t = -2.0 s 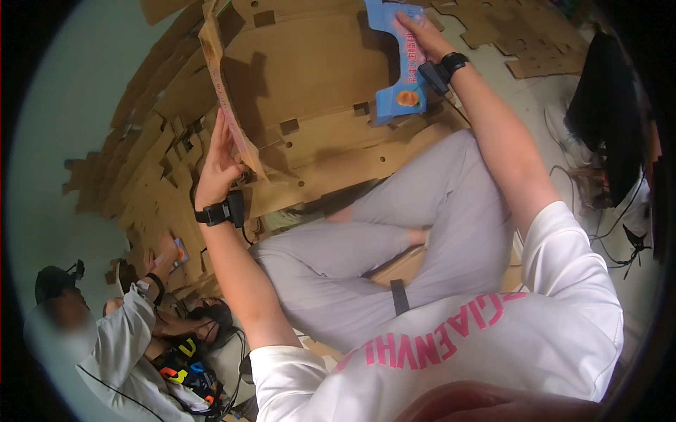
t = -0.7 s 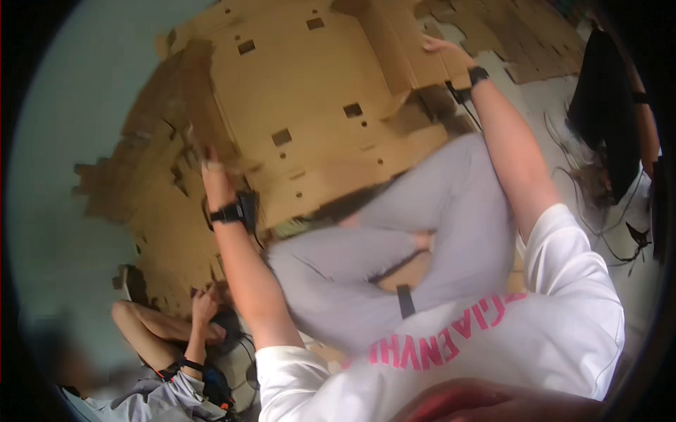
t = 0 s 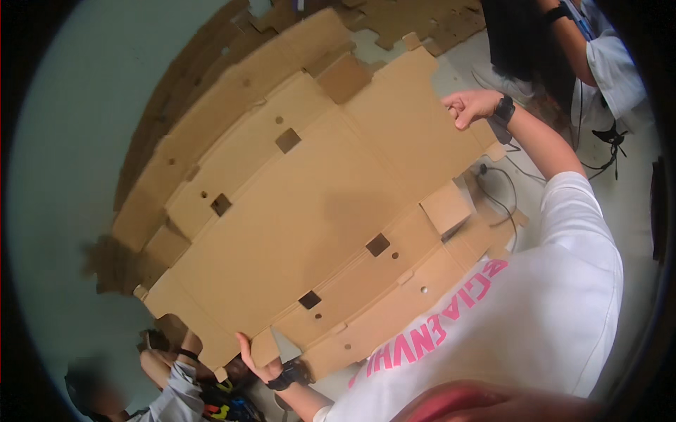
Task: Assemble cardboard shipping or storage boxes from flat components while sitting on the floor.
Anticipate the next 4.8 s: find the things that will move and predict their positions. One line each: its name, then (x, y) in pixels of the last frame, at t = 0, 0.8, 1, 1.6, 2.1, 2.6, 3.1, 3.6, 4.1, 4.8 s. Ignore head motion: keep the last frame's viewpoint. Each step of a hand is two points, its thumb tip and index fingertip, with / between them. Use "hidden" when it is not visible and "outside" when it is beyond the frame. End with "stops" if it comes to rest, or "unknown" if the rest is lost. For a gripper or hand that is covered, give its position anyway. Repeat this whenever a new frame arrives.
die-cut cardboard box blank with printed flaps: (299, 216) (312, 229) (302, 233) (302, 237) (314, 240) (309, 243) (290, 244) (299, 255) (291, 245) (299, 238)
left hand: (232, 336)/(239, 320) (157, 249)/(157, 221) (202, 188)/(177, 176) (177, 218)/(170, 223) (179, 247)/(176, 251) (224, 282)/(216, 269) (203, 282)/(198, 265) (231, 290)/(207, 272) (212, 287)/(190, 285) (253, 287)/(235, 274)
right hand: (456, 126)/(426, 114) (459, 151)/(464, 144) (460, 154)/(460, 146) (427, 170)/(392, 159) (380, 142)/(351, 120) (396, 124)/(380, 103) (318, 160)/(301, 128) (335, 183)/(327, 174) (343, 139)/(320, 111) (467, 178)/(459, 173)

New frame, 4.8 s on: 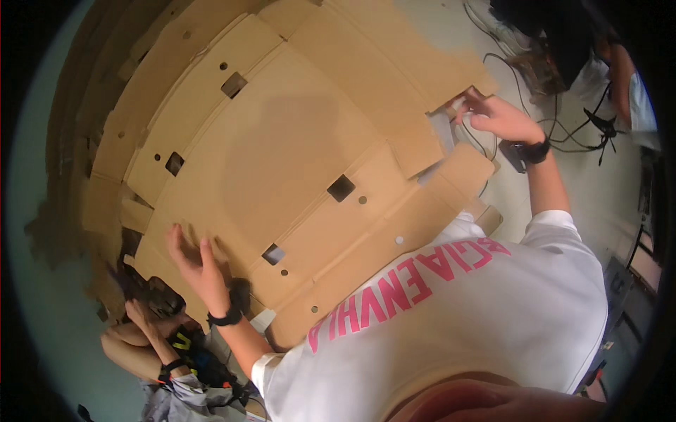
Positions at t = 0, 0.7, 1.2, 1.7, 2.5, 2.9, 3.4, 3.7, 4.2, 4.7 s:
die-cut cardboard box blank with printed flaps: (259, 169) (232, 181) (241, 182) (230, 102) (174, 139) (179, 129) (209, 23) outside outside outside
left hand: (204, 238)/(180, 225) (229, 312)/(244, 319) (221, 295)/(226, 290) (199, 263)/(205, 247) (205, 228)/(205, 210) (198, 225)/(200, 208) (171, 171)/(182, 158) (186, 128)/(205, 115) (193, 138)/(203, 130) (200, 139)/(210, 135)
right hand: (467, 112)/(453, 104) (444, 64)/(422, 62) (447, 76)/(426, 70) (443, 63)/(388, 66) (338, 26)/(314, 71) (292, 55)/(288, 70) (311, 22)/(300, 4) outside outside outside

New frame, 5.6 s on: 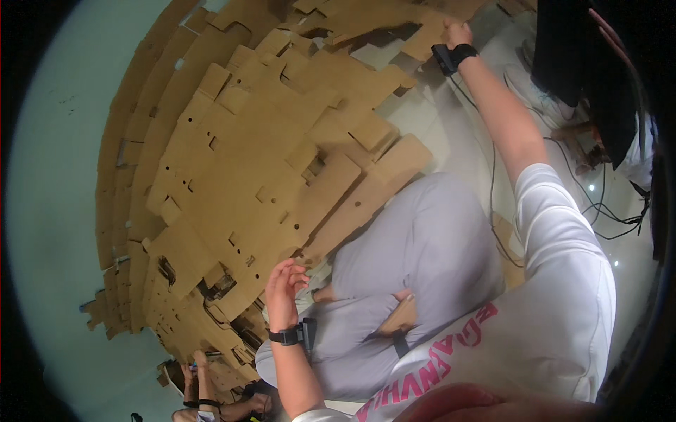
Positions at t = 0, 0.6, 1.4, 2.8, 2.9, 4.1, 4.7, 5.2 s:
die-cut cardboard box blank with printed flaps: (386, 13) (440, 33) (440, 33) hidden hidden hidden hidden hidden
die-cut cardboard box blank with printed flaps: (259, 158) (259, 158) (237, 204) (384, 338) (383, 338) (343, 368) (341, 368) (342, 379)
left hand: (284, 266)/(292, 260) (275, 267)/(281, 260) (272, 269)/(279, 260) (297, 365)/(304, 355) (301, 364)/(309, 357) (318, 383)/(322, 376) (321, 373)/(309, 370) (333, 385)/(325, 381)
right hand: (445, 19)/(450, 17) (433, 69)/(433, 75) (344, 190)/(312, 169) (510, 303)/(496, 272) (510, 290)/(497, 260) (470, 263)/(469, 244) (468, 250)/(471, 239) (466, 249)/(469, 239)

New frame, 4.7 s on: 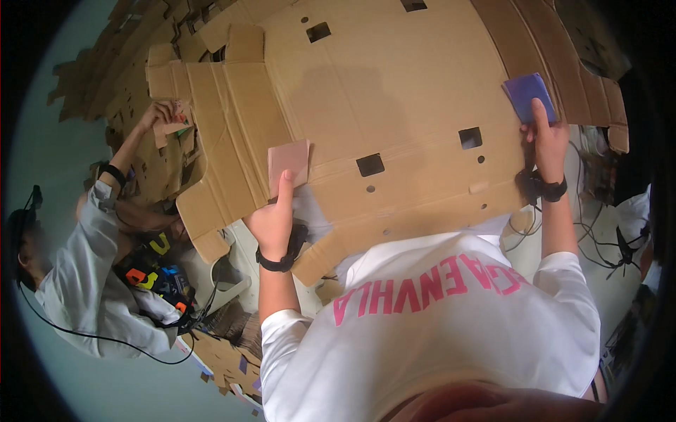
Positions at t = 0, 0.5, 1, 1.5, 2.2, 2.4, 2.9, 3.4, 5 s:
die-cut cardboard box blank with printed flaps: (391, 82) (392, 81) (396, 78) (395, 80) (393, 84) (394, 80) (398, 85) (403, 76) (403, 86)
left hand: (286, 173)/(268, 169) (301, 183)/(293, 174) (264, 95)/(238, 38) (260, 97)/(254, 52) (259, 111)/(254, 62) (270, 99)/(269, 51) (259, 62)/(263, 45) (265, 67)/(263, 43) (297, 101)/(291, 64)
right hand: (532, 99)/(530, 103) (527, 102)/(528, 104) (526, 104)/(528, 104) (527, 123)/(536, 99) outside outside outside (545, 163)/(526, 58) (521, 109)/(508, 64)

